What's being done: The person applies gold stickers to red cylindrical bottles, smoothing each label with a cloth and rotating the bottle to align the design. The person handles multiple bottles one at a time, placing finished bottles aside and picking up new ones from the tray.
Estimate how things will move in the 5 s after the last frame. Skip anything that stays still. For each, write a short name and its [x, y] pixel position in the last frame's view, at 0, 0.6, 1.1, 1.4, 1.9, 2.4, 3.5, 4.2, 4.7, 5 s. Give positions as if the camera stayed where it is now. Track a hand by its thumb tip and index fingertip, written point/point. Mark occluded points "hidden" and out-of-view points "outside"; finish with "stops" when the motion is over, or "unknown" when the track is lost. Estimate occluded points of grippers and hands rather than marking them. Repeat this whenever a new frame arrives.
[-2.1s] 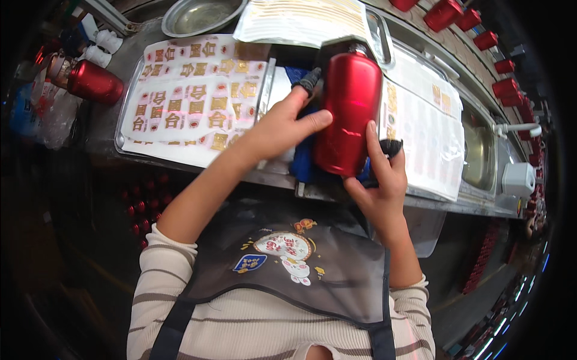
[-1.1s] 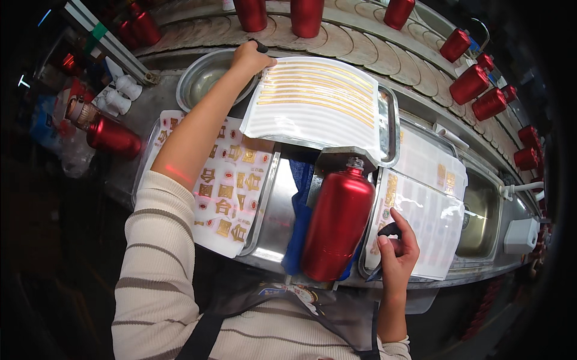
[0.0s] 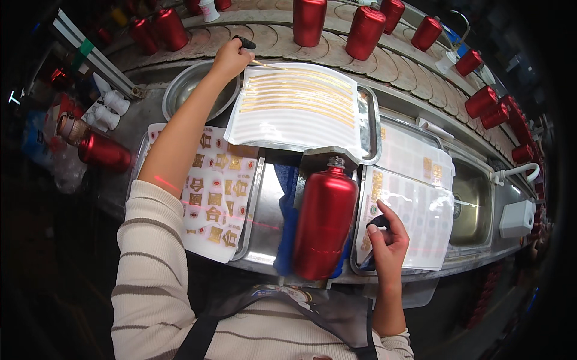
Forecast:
red cylindrical bottle: [325, 221] [325, 221] [325, 221] [325, 221] [325, 221] [328, 221] [325, 216] [325, 216] [331, 211] [326, 213]
thin gold strip sticker: [293, 70] [407, 103] [361, 262] [321, 274] [322, 266] [326, 267] [317, 261] stops
dark blue scraper card: [369, 259] [425, 160] [382, 269] [353, 312] [348, 305] [350, 304] [338, 300] [342, 298] [346, 299] [349, 302]
left hand: [253, 55]/[245, 55] [433, 75]/[431, 58] [347, 252]/[352, 211] [300, 270]/[299, 244] [304, 259]/[299, 232] [317, 263]/[302, 219] [288, 274]/[298, 259] [287, 274]/[295, 262] [316, 270]/[321, 263] [303, 264]/[308, 242]
right hand: [369, 231]/[378, 205] [418, 117]/[406, 74] [380, 272]/[375, 274] [342, 279]/[345, 279] [343, 269]/[347, 272] [343, 271]/[346, 272] [328, 267]/[341, 266] [335, 263]/[340, 263] [340, 264]/[344, 261] [341, 268]/[343, 267]

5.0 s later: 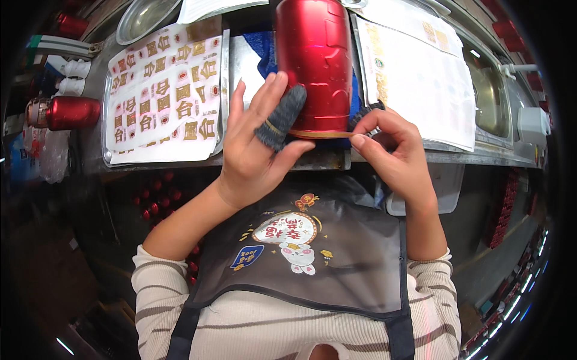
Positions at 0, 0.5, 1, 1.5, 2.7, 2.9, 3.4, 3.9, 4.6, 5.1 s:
thin gold strip sticker: [321, 134] [332, 129] [324, 134] [330, 134] [334, 132] [331, 133] [321, 137] [329, 132] [316, 134] [327, 133]
dark blue scraper card: [380, 191] [378, 184] [378, 187] [381, 186] [377, 180] [377, 177] [384, 201] [378, 189] stops
left hand: [302, 143]/[298, 102] [291, 152]/[309, 130] [301, 144]/[297, 104] [287, 151]/[298, 130] [298, 147]/[314, 128] [316, 136]/[335, 113] [288, 159]/[276, 131] [296, 153]/[300, 131] [299, 149]/[285, 104] [290, 150]/[297, 125]
right hand: [356, 139]/[359, 139] [357, 132]/[359, 133] [355, 135]/[358, 136] [362, 132]/[365, 137] [356, 128]/[357, 129] [354, 127]/[355, 128] [362, 146]/[367, 148] [360, 134]/[365, 138] [348, 136]/[352, 134] [356, 133]/[358, 136]

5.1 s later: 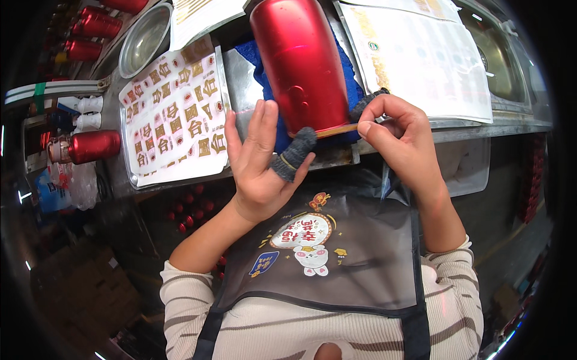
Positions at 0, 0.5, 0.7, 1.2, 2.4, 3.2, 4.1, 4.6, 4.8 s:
thin gold strip sticker: [332, 131] [319, 133] [320, 136] [315, 136] [320, 137] [326, 134] [337, 132] stops
dark blue scraper card: [388, 183] [378, 179] [381, 180] [360, 184] [372, 187] [380, 187] [396, 185] [394, 182] [391, 181]
left hand: [300, 154]/[300, 128] [311, 135]/[296, 95] [297, 158]/[277, 125] [303, 163]/[297, 138] [309, 145]/[283, 98] [306, 138]/[288, 98] [294, 159]/[297, 136] [294, 157]/[300, 136] [296, 155]/[309, 134]
right hand: [362, 127]/[364, 130] [351, 123]/[353, 128] [352, 125]/[357, 123] [325, 136]/[355, 115] [346, 138]/[357, 113] [357, 131]/[363, 131] [379, 123]/[382, 129] [376, 121]/[379, 126] [372, 119]/[375, 124]

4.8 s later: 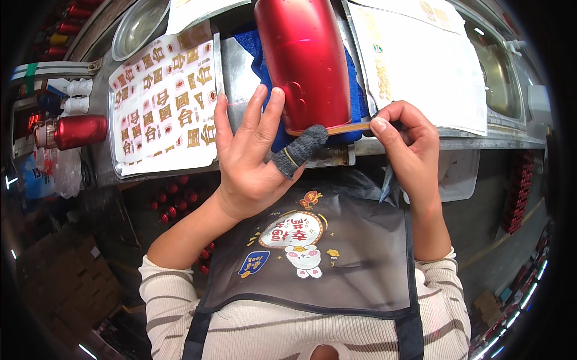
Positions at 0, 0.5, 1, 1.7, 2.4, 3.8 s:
thin gold strip sticker: [338, 130] [331, 131] [321, 135] [325, 130] [331, 129] [309, 134]
dark blue scraper card: [388, 184] [378, 185] [376, 193] [375, 184] [335, 189] [342, 184]
left hand: [290, 151]/[307, 131] [318, 131]/[323, 90] [291, 158]/[285, 132] [320, 143]/[331, 125] [297, 155]/[287, 126] [278, 159]/[287, 138]
right hand: [373, 121]/[376, 126] [360, 122]/[359, 126] [351, 132]/[356, 137] [355, 127]/[356, 128] [311, 129]/[351, 106] [323, 126]/[340, 110]

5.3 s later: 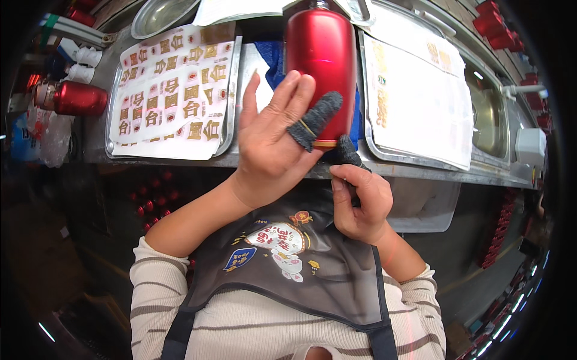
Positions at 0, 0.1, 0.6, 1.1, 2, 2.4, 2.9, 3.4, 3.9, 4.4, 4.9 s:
red cylindrical bottle: [320, 74] [323, 74] [320, 72] [325, 78] [329, 78] [333, 80] [326, 77] [331, 79] stops
thin gold strip sticker: [325, 144] [324, 145] [324, 143] [323, 152] [327, 168] [330, 162] [327, 155] stops
gold square-seal text sticker: hidden hidden hidden hidden [435, 72] [425, 42] [345, 94] [337, 93] [339, 97] stops
dark blue scraper card: hidden hidden hidden [403, 183] [390, 56] [453, 71] [430, 90] [392, 88] [377, 156] [380, 154] [383, 153]
left hand: [312, 143]/[325, 101] [317, 142]/[326, 99] [283, 149]/[276, 96] [322, 151]/[310, 78] [328, 175]/[304, 81] [331, 162]/[312, 82] [332, 156]/[305, 77] [330, 84]/[309, 59] [332, 83]/[313, 62] [331, 84]/[310, 59] [318, 75]/[304, 53]
right hand: [338, 177]/[335, 171] [339, 177]/[331, 170] [310, 176]/[310, 172] [402, 124]/[401, 111] [383, 31]/[386, 31] [429, 30]/[428, 24] [360, 51]/[339, 27] [351, 30]/[343, 16] [346, 93]/[373, 65] [348, 91]/[373, 63] [359, 80]/[373, 59]

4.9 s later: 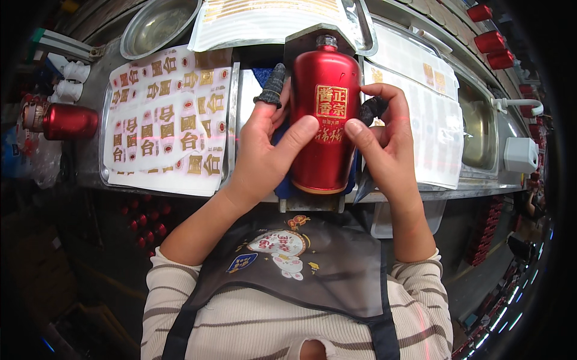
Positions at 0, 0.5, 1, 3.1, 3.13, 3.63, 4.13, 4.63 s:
thin gold strip sticker: [318, 190] [320, 191] [321, 190] [322, 183] [321, 185] [317, 182] [326, 182] [326, 181]
gold square-seal text sticker: [331, 113] [331, 113] [331, 111] [322, 101] [322, 107] [312, 103] hidden hidden
dark blue scraper card: [364, 186] [363, 185] [357, 183] [348, 110] [366, 74] [351, 145] [353, 187] [368, 195]
left hand: [311, 117]/[296, 80] [320, 125]/[300, 79] [322, 126]/[305, 88] [280, 116]/[284, 83] [280, 115]/[281, 78] [331, 187]/[291, 96] [332, 182]/[337, 120] [332, 188]/[314, 108]
right hand: [349, 121]/[364, 91] [349, 124]/[366, 91] [342, 123]/[365, 89] [356, 99]/[364, 93] [361, 95]/[370, 88] [366, 148]/[372, 128] [342, 145]/[358, 127] [356, 150]/[366, 126]

